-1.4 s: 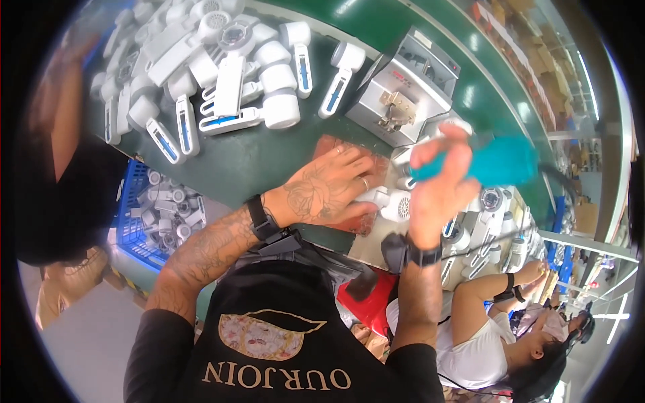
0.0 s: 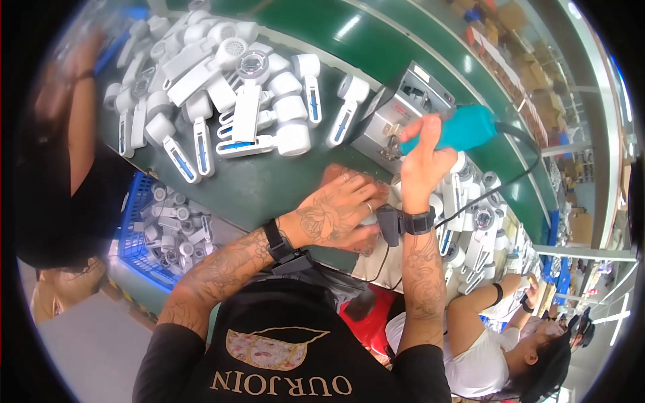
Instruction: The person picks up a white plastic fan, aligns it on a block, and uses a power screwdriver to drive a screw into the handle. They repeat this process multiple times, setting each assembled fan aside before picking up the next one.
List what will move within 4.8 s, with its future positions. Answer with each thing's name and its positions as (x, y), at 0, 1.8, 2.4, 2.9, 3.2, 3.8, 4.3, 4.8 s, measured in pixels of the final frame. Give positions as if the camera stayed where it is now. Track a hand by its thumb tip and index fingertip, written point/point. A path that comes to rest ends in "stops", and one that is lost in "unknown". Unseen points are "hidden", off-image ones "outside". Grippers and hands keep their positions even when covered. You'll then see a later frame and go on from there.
teal power screwdriver: (456, 131) (441, 331) (457, 316) (464, 298) (462, 308) (459, 307) (456, 283) (472, 275)
white plastic fan: hidden hidden hidden hidden hidden (450, 173) (382, 204) (378, 241)
left hand: (372, 230)/(379, 202) (127, 75)/(124, 78) (418, 258)/(429, 243) (419, 254)/(415, 235) (419, 257)/(415, 237) (453, 189)/(437, 176) (366, 221)/(377, 206) (355, 245)/(369, 224)
right hand: (439, 119)/(416, 128) (431, 318)/(423, 294) (443, 321)/(439, 288) (451, 302)/(444, 271) (451, 310)/(446, 281) (448, 310)/(441, 280) (443, 283)/(438, 254) (460, 278)/(446, 241)

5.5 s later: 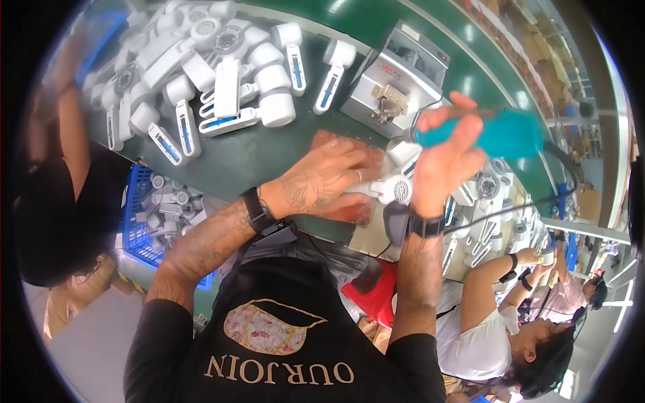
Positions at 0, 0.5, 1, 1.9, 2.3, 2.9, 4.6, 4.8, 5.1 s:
teal power screwdriver: (486, 135) (448, 88) (465, 170) (451, 88) (479, 181) (452, 186) (464, 294) (461, 286) (453, 261)
white plastic fan: (378, 188) (366, 184) (374, 187) (365, 187) (380, 185) (371, 179) hidden hidden hidden
white plastic fan: hidden hidden hidden hidden hidden hidden (462, 186) (464, 188) (373, 158)
left hand: (366, 197)/(380, 174) (363, 198)/(372, 172) (363, 196)/(373, 175) (365, 198)/(370, 172) (364, 186)/(377, 168) (359, 186)/(373, 159) (453, 158)/(465, 170) (447, 194)/(451, 172) (364, 178)/(369, 153)
right hand: (483, 118)/(455, 97) (429, 76)/(410, 77) (445, 159)/(427, 143) (430, 72)/(415, 74) (466, 171)/(443, 144) (427, 180)/(411, 162) (451, 300)/(449, 254) (448, 293)/(442, 253) (435, 261)/(436, 230)

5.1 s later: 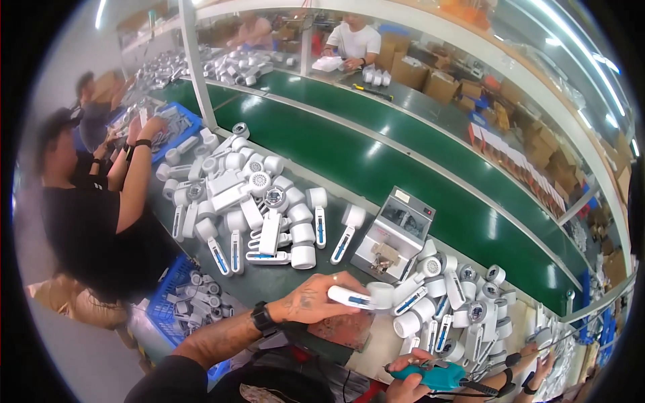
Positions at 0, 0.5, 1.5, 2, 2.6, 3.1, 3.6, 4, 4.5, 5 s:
teal power screwdriver: (431, 376) (423, 369) (420, 354) (449, 339) (428, 238) (435, 307) (432, 306) (426, 309) (420, 304) (423, 245)
white plastic fan: (363, 297) (337, 316) (367, 337) (367, 327) (366, 317) (370, 332) (368, 317) (368, 322) (369, 321) (361, 319)
left hand: (355, 311)/(361, 294) (323, 320)/(327, 300) (357, 343)/(363, 329) (358, 331)/(366, 318) (361, 330)/(369, 309) (361, 338)/(375, 318) (363, 324)/(373, 305) stops
right hand: (411, 374)/(420, 353) (404, 372)/(408, 345) (403, 349)/(408, 332) (447, 344)/(436, 308) (411, 229)/(404, 227) (419, 303)/(412, 291) (419, 301)/(413, 285) (410, 304)/(405, 292) (401, 303)/(396, 299) (406, 237)/(402, 235)

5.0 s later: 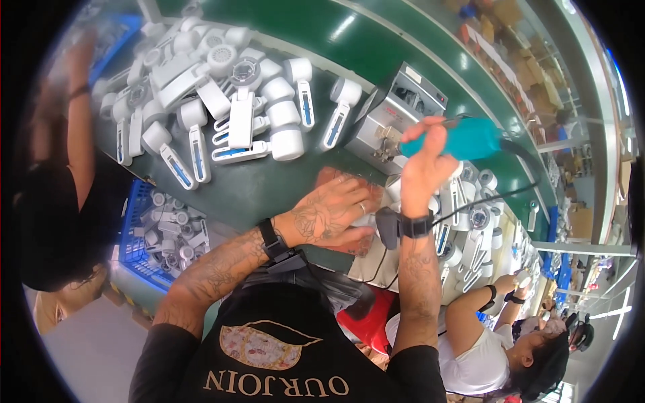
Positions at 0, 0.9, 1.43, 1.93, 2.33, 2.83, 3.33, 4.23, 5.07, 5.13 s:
teal power screwdriver: (457, 140) (448, 227) (469, 257) (452, 282) (459, 319) (462, 314) (457, 307) (464, 293) (461, 133) (453, 129)
white plastic fan: (369, 221) (373, 219) (379, 237) (115, 72) hidden hidden hidden hidden hidden hidden
white plastic fan: (413, 233) (413, 233) (413, 233) (413, 233) (413, 233) (411, 237) (376, 222) (381, 235) (371, 224) (369, 222)
left hand: (369, 230)/(377, 206) (365, 226)/(376, 204) (356, 243)/(375, 219) (135, 83)/(135, 62) (412, 260)/(418, 244) (407, 264)/(416, 246) (356, 231)/(374, 222) (362, 246)/(374, 225) (370, 233)/(375, 209) (369, 233)/(374, 209)
right hand: (441, 127)/(425, 122) (434, 222)/(421, 203) (468, 264)/(450, 226) (453, 281)/(430, 254) (449, 332)/(433, 294) (455, 328)/(440, 288) (448, 323)/(432, 278) (459, 309)/(440, 262) (447, 119)/(428, 114) (440, 116)/(423, 114)

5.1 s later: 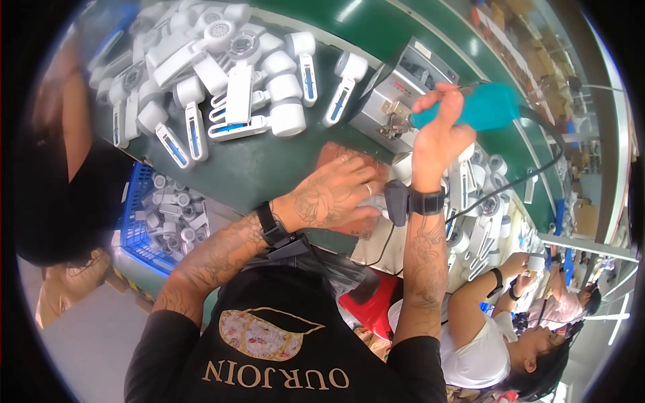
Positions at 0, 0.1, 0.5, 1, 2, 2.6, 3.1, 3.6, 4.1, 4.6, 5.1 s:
teal power screwdriver: (472, 109) (463, 104) (478, 183) (460, 188) (467, 213) (454, 216) (469, 275) (452, 268) (457, 306) (457, 281) (495, 173)
white plastic fan: (375, 203) (373, 201) (383, 201) (380, 202) (383, 200) (377, 200) (356, 190) hidden hidden hidden hidden
white plastic fan: hidden hidden hidden hidden hidden hidden hidden (426, 155) (438, 154) (412, 205) (387, 204)
left hand: (374, 213)/(379, 187) (373, 213)/(378, 187) (374, 210)/(383, 185) (376, 210)/(384, 185) (373, 203)/(384, 185) (370, 208)/(382, 181) (337, 202)/(339, 180) (125, 43)/(123, 27) (435, 174)/(422, 156) (382, 206)/(387, 189) (373, 208)/(385, 186)
right hand: (456, 92)/(436, 88) (448, 89)/(430, 88) (468, 169)/(444, 148) (445, 180)/(425, 175) (454, 206)/(436, 180) (435, 210)/(422, 199) (476, 286)/(459, 242) (448, 279)/(429, 238) (445, 316)/(434, 273) (443, 289)/(430, 249) (496, 162)/(468, 137)

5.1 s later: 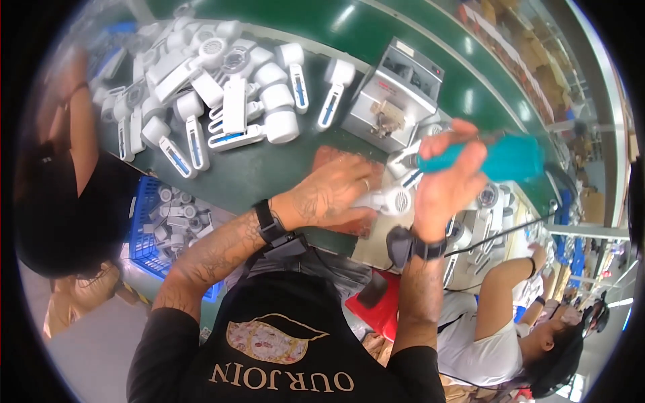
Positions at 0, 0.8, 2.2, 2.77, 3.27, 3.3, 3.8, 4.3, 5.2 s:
teal power screwdriver: (484, 159) (459, 175) (460, 187) (448, 196) (492, 293) (488, 289) (460, 285) (456, 293) (487, 158)
white plastic fan: (380, 200) (372, 198) (373, 197) (370, 193) (234, 90) (202, 87) hidden hidden hidden
white plastic fan: hidden hidden hidden hidden hidden hidden hidden (452, 154) (381, 204)
left hand: (369, 208)/(379, 185) (369, 208)/(378, 183) (365, 200)/(379, 180) (364, 199)/(377, 175) (225, 116)/(227, 85) (189, 109)/(193, 79) (426, 149)/(428, 134) (446, 180)/(455, 159) (371, 208)/(375, 188)
right hand: (482, 146)/(453, 127) (446, 162)/(426, 150) (447, 177)/(427, 161) (427, 189)/(413, 181) (501, 300)/(480, 258) (494, 298)/(473, 256) (444, 296)/(434, 255) (440, 303)/(431, 263) (480, 147)/(452, 126)

